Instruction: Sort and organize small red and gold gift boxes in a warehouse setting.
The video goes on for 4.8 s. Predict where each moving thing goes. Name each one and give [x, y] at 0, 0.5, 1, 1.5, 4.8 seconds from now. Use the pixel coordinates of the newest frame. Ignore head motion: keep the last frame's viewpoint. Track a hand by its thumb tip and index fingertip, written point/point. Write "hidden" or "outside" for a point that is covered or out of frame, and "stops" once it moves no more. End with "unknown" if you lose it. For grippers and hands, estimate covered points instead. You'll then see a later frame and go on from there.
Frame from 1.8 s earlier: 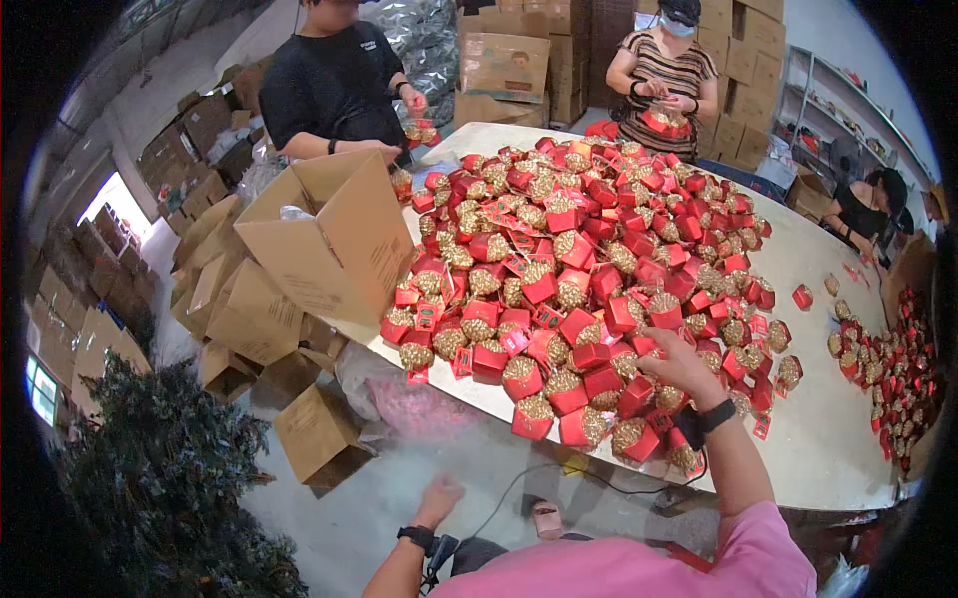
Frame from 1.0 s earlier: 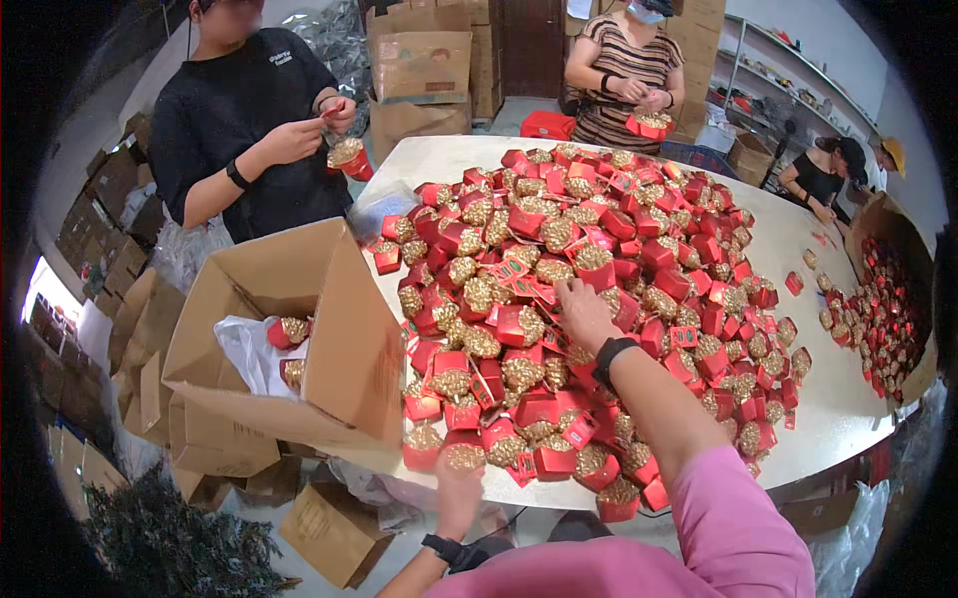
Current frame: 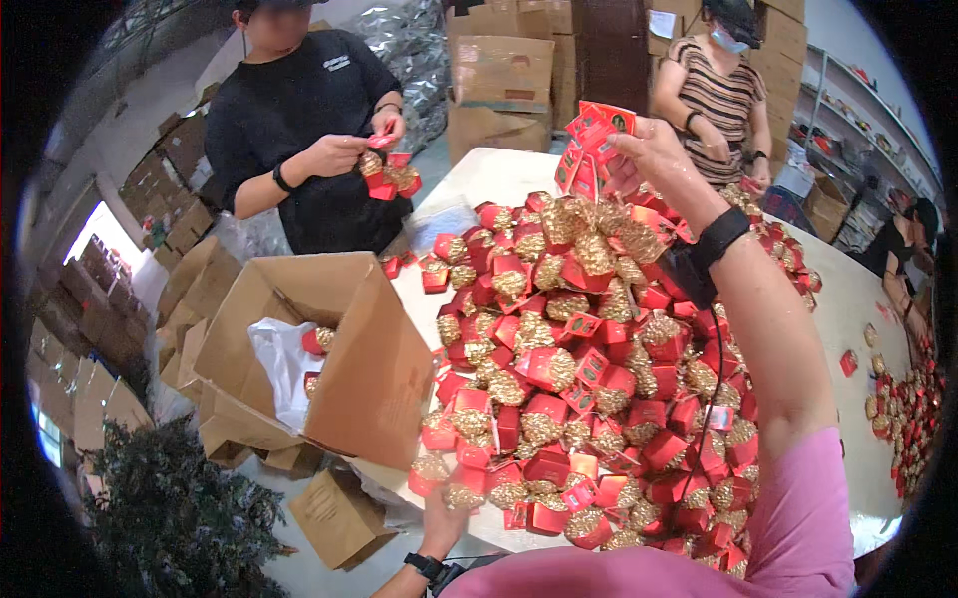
bunch of red and gold gift boxes with tags: [599, 212] [482, 250] [506, 260] [506, 260] hidden
left hand: [466, 504]/[451, 488] [475, 509]/[456, 493] [464, 508]/[450, 494] [390, 554]/[355, 491] unknown
right hand: [609, 137]/[604, 145] [526, 182]/[519, 185] [547, 189]/[545, 191] [758, 348]/[753, 311] unknown

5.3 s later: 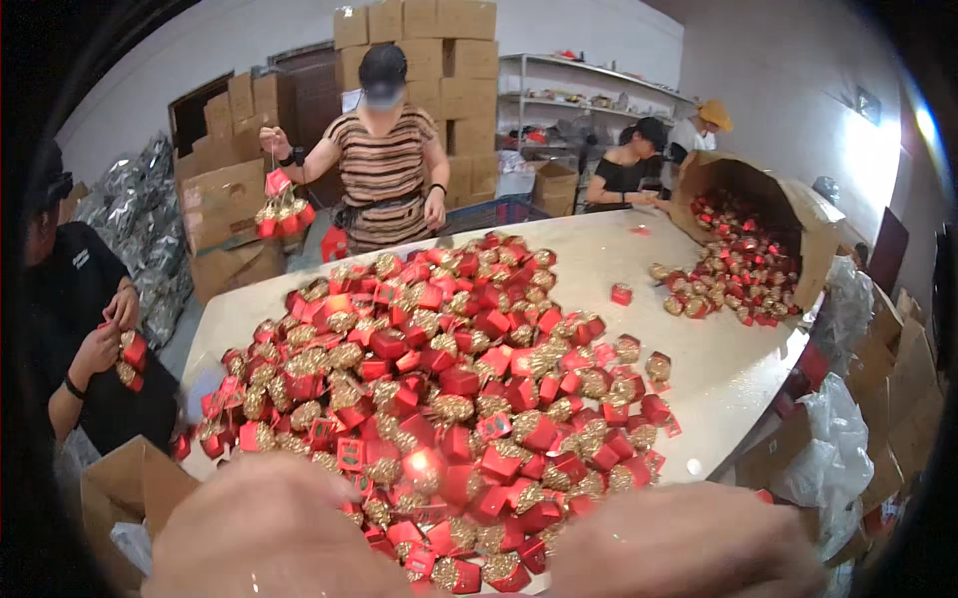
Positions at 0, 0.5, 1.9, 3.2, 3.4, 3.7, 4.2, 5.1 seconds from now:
red and gold gift box: [621, 293] [621, 293] [621, 293] [621, 293] [621, 293] [621, 293] [621, 293] [646, 278]
right hand: outside [653, 578]/[618, 572] [602, 500]/[636, 486] [622, 424]/[647, 409] [617, 422]/[637, 408] [674, 434]/[679, 426] [706, 340]/[706, 334] [629, 320]/[624, 307]

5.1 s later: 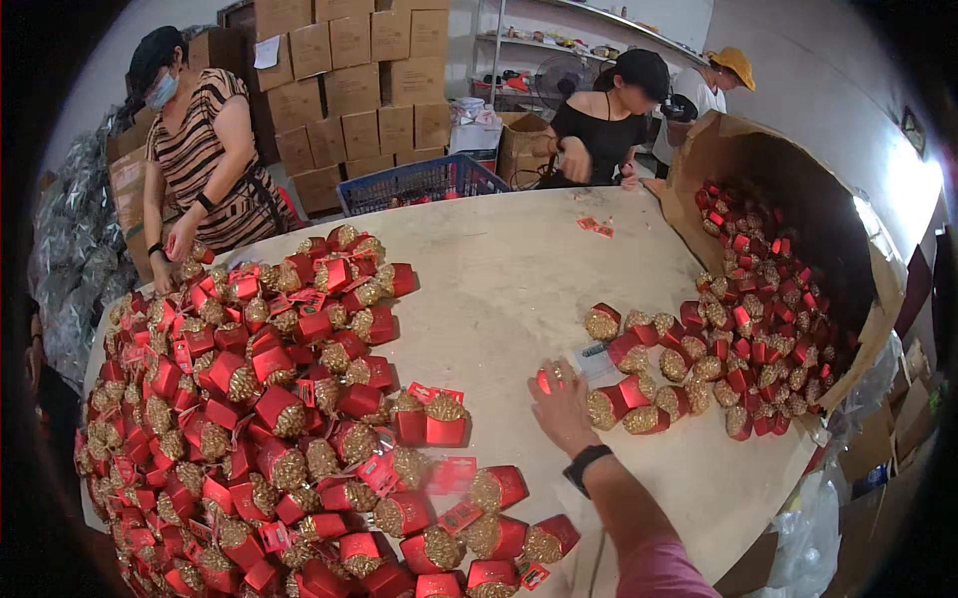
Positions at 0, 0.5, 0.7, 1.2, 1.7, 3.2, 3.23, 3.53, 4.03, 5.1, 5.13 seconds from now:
red and gold gift box: [551, 378] [653, 389] [656, 395] hidden hidden hidden hidden hidden hidden hidden hidden
left hand: outside outside outside outside outside outside/[159, 596] stops
right hand: [539, 402]/[536, 379] [615, 425]/[621, 393] [590, 482]/[593, 455] [578, 574]/[574, 556] outside outside outside outside outside outside outside

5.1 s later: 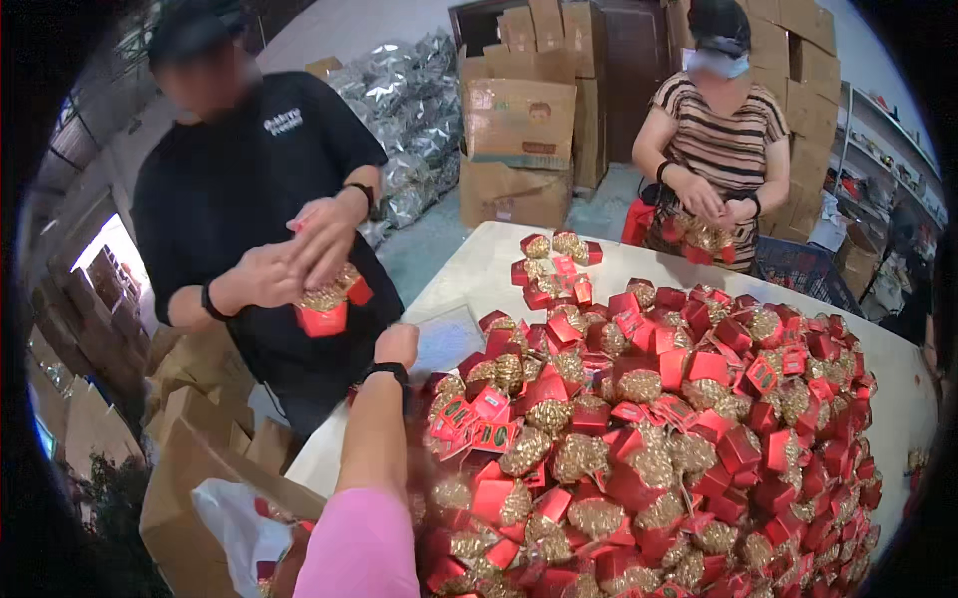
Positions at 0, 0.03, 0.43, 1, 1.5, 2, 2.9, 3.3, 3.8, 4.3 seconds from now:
bundle of thin clear plastic ties: hidden hidden [431, 328] [429, 305] [407, 262] [403, 236] hidden hidden hidden hidden
left hand: [412, 340]/[414, 342] [410, 339]/[411, 342] [422, 342]/[422, 338] [415, 295]/[412, 293] [393, 245]/[394, 241] [421, 209]/[418, 211] unknown

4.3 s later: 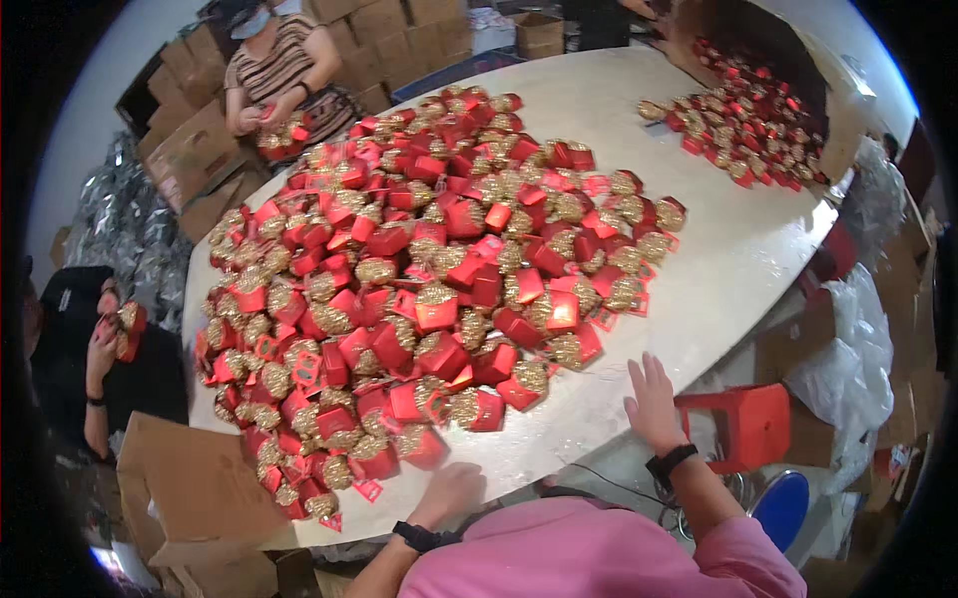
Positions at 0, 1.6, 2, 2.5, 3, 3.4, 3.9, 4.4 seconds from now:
red and gold gift box with tag: [421, 446] [426, 487] [437, 484] [440, 475] [444, 476] [406, 474] [415, 491] [418, 490]
left hand: [476, 479]/[477, 479] [409, 473]/[429, 457] [377, 441]/[403, 440] [354, 431]/[381, 420] [338, 435]/[365, 422] [350, 447]/[370, 449] [353, 460]/[375, 457] [358, 460]/[380, 459]
right hand: [627, 402]/[631, 365] [433, 513]/[412, 465] [453, 504]/[422, 456] [451, 503]/[420, 447] [458, 501]/[432, 447] [449, 446]/[434, 414] [437, 410]/[423, 387] [453, 401]/[445, 385]

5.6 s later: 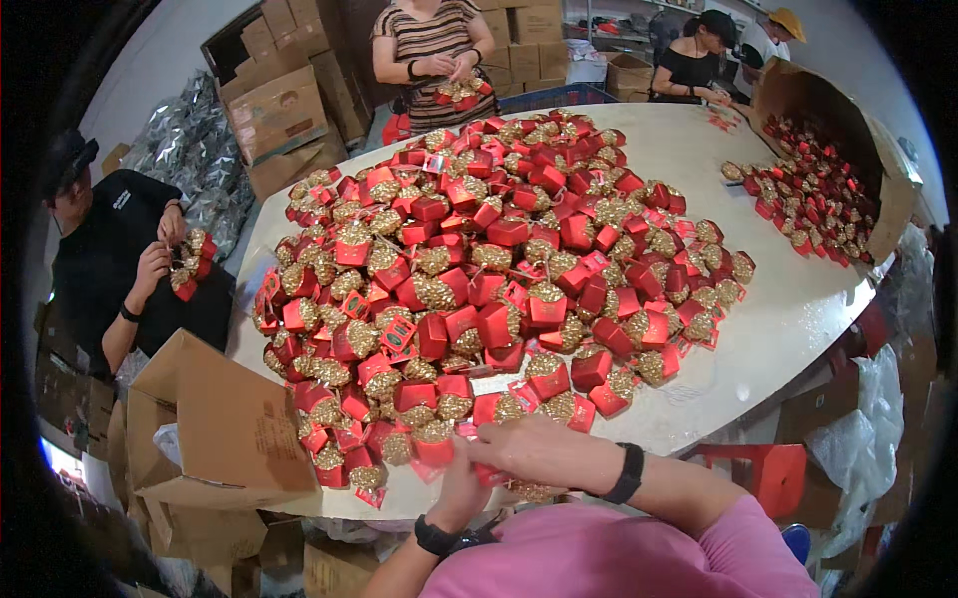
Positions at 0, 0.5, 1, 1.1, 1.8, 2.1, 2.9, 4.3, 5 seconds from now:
red and gold gift box with tag: [527, 487] [504, 492] [502, 488] [503, 487] [525, 491] [532, 484] [546, 467] [446, 481] [485, 496]
red and gold gift box with tag: [569, 411] [564, 413] [550, 429] [545, 427] [541, 444] [544, 488] [566, 499] [485, 466] hidden
red and gold gift box with tag: [497, 410] [497, 410] [497, 410] [497, 410] [497, 410] [497, 410] [497, 410] [486, 411] [484, 445]
left hand: [450, 435]/[498, 430] [489, 468]/[503, 475] [482, 473]/[492, 478] [482, 472]/[493, 477] [492, 439]/[527, 449] [477, 429]/[532, 431] [519, 453]/[529, 441] [491, 487]/[494, 474] [474, 454]/[476, 437]
right hand: [496, 461]/[482, 444] [580, 417]/[583, 406] [551, 436]/[561, 403] [541, 443]/[550, 400] [539, 473]/[539, 419] [548, 514]/[523, 459] [575, 523]/[548, 485] [510, 429]/[508, 392] [505, 430]/[506, 453]

